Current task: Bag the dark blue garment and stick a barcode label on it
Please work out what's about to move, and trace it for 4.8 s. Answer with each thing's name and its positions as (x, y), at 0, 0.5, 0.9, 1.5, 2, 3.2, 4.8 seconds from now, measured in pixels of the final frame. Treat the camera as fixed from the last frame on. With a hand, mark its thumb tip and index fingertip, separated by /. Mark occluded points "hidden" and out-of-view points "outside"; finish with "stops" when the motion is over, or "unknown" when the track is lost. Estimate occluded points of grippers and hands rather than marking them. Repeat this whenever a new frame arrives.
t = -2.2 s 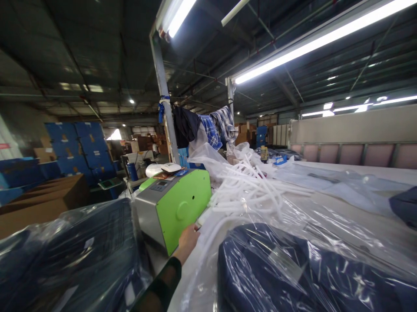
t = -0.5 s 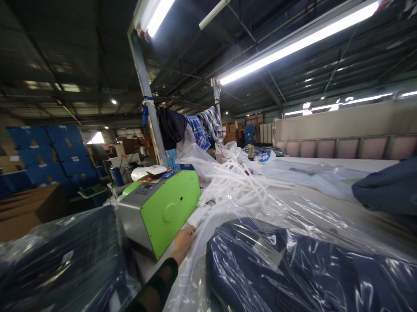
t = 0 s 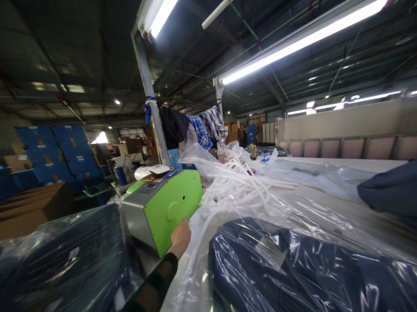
white barcode label strip: (194, 221) (256, 260) (300, 293) (289, 295) outside outside (195, 208)
left hand: (188, 225)/(187, 228) (262, 267)/(267, 263) (286, 307)/(291, 285) (289, 301)/(279, 287) outside outside (187, 212)/(189, 206)

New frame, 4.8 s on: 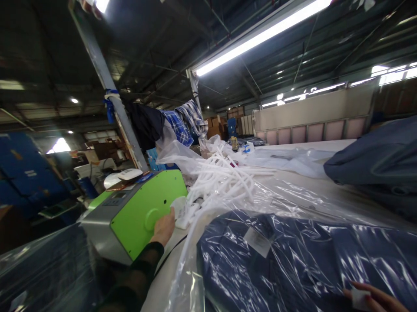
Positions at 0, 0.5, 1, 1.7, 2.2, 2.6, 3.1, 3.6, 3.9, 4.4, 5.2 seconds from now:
white barcode label strip: (179, 211) (187, 210) (188, 207) (189, 216) stops
small white barcode sticker: hidden hidden (350, 294) outside (347, 308) (320, 255) (342, 267) (337, 266) (335, 265) (336, 265) (345, 269)
left hand: (170, 217)/(172, 210) (176, 221)/(173, 222) (176, 212)/(176, 210) (347, 307)/outside (329, 292)/(331, 302) (308, 248)/(310, 252) (325, 265)/(330, 263) (332, 264)/(330, 261) (331, 263)/(329, 261) (337, 265)/(329, 261) (370, 306)/(355, 279)

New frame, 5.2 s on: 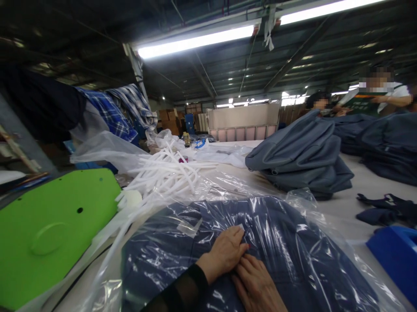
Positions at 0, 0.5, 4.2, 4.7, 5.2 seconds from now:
left hand: (248, 247)/(246, 233) (231, 270)/(226, 242) outside/(248, 290) outside/(247, 291) outside/(227, 292)

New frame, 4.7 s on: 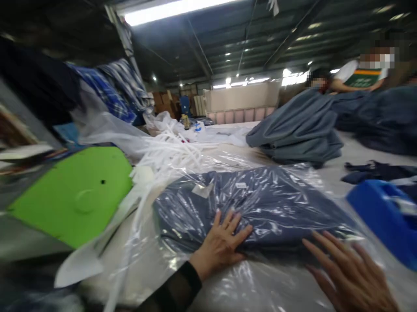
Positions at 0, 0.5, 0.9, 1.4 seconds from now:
dark blue garment in clear plastic bag: (248, 212) (249, 208) (252, 203) (251, 208)
left hand: (245, 259)/(251, 228) (231, 268)/(236, 229) (215, 256)/(221, 228) (213, 261)/(232, 253)
right hand: (314, 265)/(303, 244) (303, 259)/(293, 234) (308, 258)/(294, 232) (258, 296)/(249, 273)

